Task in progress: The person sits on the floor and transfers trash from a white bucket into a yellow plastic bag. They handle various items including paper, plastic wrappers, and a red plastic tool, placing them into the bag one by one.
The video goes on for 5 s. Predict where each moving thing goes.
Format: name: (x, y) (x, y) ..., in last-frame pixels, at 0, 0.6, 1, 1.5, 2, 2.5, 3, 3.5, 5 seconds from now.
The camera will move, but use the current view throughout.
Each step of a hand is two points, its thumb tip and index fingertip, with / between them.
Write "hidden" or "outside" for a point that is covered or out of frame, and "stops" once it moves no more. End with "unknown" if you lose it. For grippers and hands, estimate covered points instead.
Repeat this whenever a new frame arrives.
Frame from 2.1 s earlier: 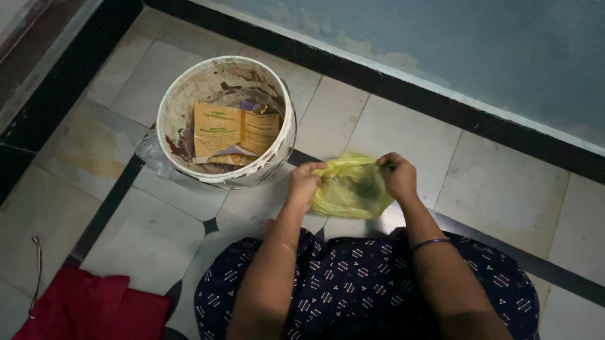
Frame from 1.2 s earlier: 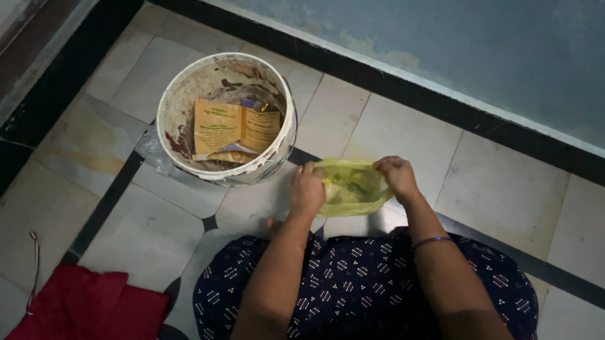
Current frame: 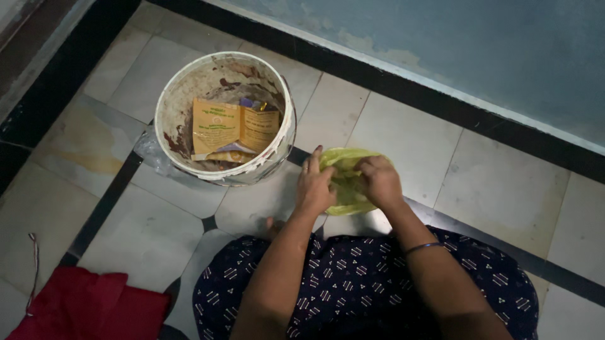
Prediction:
yellow plastic bag: (348, 180) (350, 183) (348, 180) (352, 181) (352, 177) (353, 175) (344, 179) (357, 184) (374, 191)
yellow-orange paper and wrapper bundle: (233, 129) (233, 129) (233, 129) (233, 129) (233, 129) (233, 129) (233, 129) (241, 124) (366, 64)
left hand: (332, 191)/(333, 176) (320, 176)/(324, 164) (317, 184)/(317, 162) (332, 186)/(331, 175) (328, 183)/(332, 163) (342, 183)/(336, 162) (267, 144)/(259, 136) (257, 159)/(238, 132) (298, 79)/(295, 50)
right hand: (362, 177)/(358, 170) (380, 171)/(371, 159) (385, 174)/(374, 153) (381, 166)/(371, 156) (373, 178)/(365, 157) (378, 164)/(369, 156) (377, 160)/(370, 156) (412, 174)/(404, 167) (399, 172)/(398, 154)

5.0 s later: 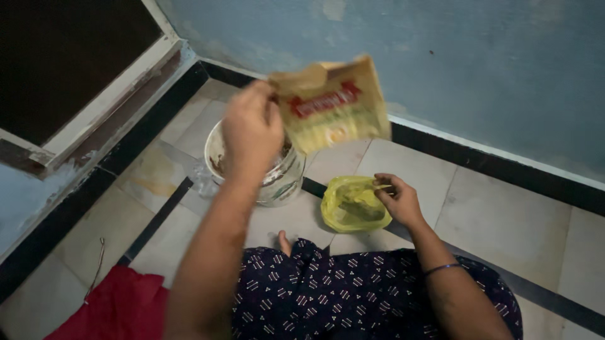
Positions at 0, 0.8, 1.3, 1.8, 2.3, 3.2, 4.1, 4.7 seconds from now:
yellow-orange paper and wrapper bundle: (331, 104) (354, 183) (354, 180) (355, 185) (367, 182) (344, 196) (344, 186) (354, 190)
left hand: (272, 106)/(270, 91) (332, 196)/(338, 190) (340, 196)/(324, 164) (340, 194)/(333, 164) (334, 205)/(331, 187) (338, 208)/(338, 195) (361, 219)/(368, 208) (367, 211)/(349, 200)
right hand: (379, 192)/(378, 177) (375, 186)/(380, 183) (363, 201)/(371, 171) (370, 201)/(367, 189) (384, 187)/(381, 178) (362, 199)/(363, 186) (342, 213)/(342, 199) (343, 222)/(345, 201)

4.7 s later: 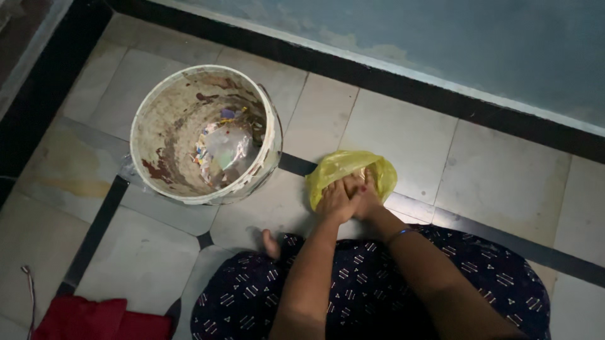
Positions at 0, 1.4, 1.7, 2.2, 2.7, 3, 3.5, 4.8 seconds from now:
yellow plastic bag: (352, 176) (357, 179) (354, 189) (349, 176) (351, 174) (361, 173) (358, 182) (353, 189)
yellow-orange paper and wrapper bundle: (354, 177) (373, 190) (358, 190) (358, 190) (358, 190) (347, 190) (350, 191) (344, 198)
left hand: (364, 191)/(339, 176) (356, 199)/(358, 194) (319, 188)/(322, 172) (303, 170)/(301, 160) (314, 174)/(314, 168) (326, 176)/(335, 163) (327, 177)/(331, 160) (324, 171)/(329, 169)
right hand: (336, 203)/(334, 177) (382, 184)/(368, 170) (374, 181)/(367, 170) (391, 169)/(384, 146) (405, 153)/(397, 137) (348, 188)/(341, 174) (348, 203)/(341, 185) (341, 201)/(341, 197)

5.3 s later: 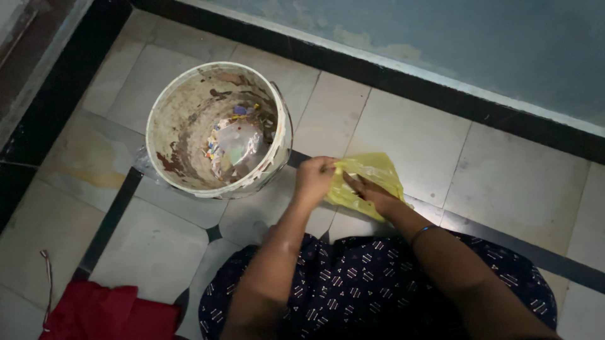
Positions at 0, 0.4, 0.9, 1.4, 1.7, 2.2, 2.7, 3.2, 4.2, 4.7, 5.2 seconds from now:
left hand: (332, 170)/(336, 162) (325, 164)/(325, 158) (327, 163)/(324, 156) (329, 163)/(332, 161) (342, 166)/(326, 155) (341, 181)/(344, 165) (340, 178)/(344, 153) (343, 179)/(343, 152) (343, 208)/(343, 180) (343, 206)/(345, 185) (359, 185)/(358, 176)
right hand: (356, 192)/(344, 175) (350, 195)/(340, 174) (387, 181)/(379, 171) (393, 163)/(387, 158) (397, 160)/(391, 157) (379, 175)/(369, 160) (364, 198)/(365, 189) (356, 200)/(347, 182) (360, 198)/(356, 180) (365, 198)/(361, 183) (363, 192)/(359, 188)

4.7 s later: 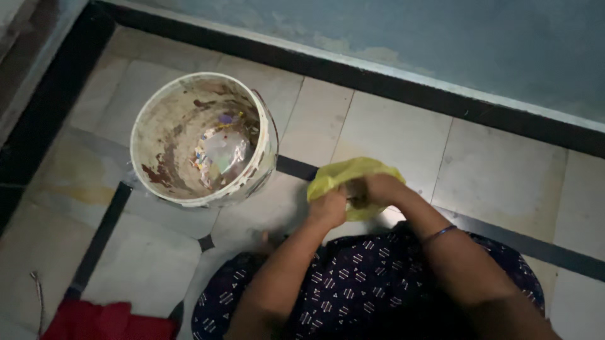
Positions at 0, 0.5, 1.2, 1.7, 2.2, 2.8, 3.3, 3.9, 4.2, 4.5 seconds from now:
yellow plastic bag: (355, 184) (355, 188) (353, 194) (352, 198) (356, 194) (351, 194) (349, 187) stops
yellow-orange paper and wrapper bundle: (354, 194) (357, 198) (349, 196) (349, 199) (347, 197) (341, 193) (338, 191) stops
left hand: (338, 210)/(339, 188) (350, 187)/(348, 178) (409, 245)/(408, 229) (440, 266)/(437, 248) (333, 208)/(334, 189) (318, 193)/(320, 174) (323, 196)/(315, 171) (314, 187)/(310, 172) (316, 187)/(313, 171) (318, 188)/(313, 167)
right hand: (359, 199)/(354, 185) (357, 194)/(353, 190) (356, 212)/(357, 200) (353, 206)/(355, 200) (350, 212)/(344, 203) (350, 205)/(332, 193) (346, 203)/(333, 189) (342, 201)/(336, 187) (346, 202)/(335, 190) (340, 199)/(338, 184)

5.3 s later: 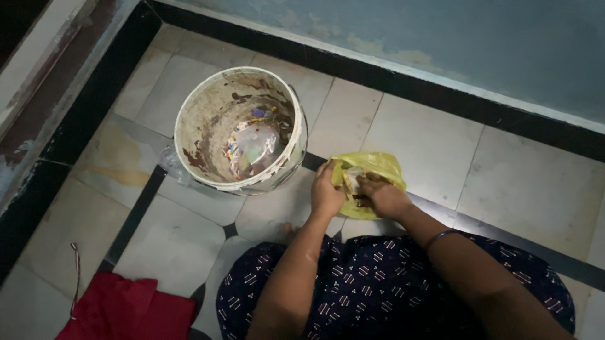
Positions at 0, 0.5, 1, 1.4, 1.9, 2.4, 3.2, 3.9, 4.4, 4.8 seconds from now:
left hand: (340, 187)/(333, 160) (342, 185)/(333, 160) (340, 183)/(333, 159) (343, 182)/(332, 160) (341, 183)/(332, 160) (343, 184)/(333, 158) (344, 184)/(339, 162) (302, 159)/(286, 144) (298, 162)/(286, 152) (295, 163)/(286, 159)
right hand: (363, 204)/(358, 187) (353, 204)/(346, 175) (353, 194)/(343, 174) (352, 192)/(346, 179) (351, 196)/(351, 181) (353, 194)/(347, 171) (396, 178)/(395, 168) (401, 180)/(398, 171) (391, 183)/(392, 176) (397, 181)/(394, 167)

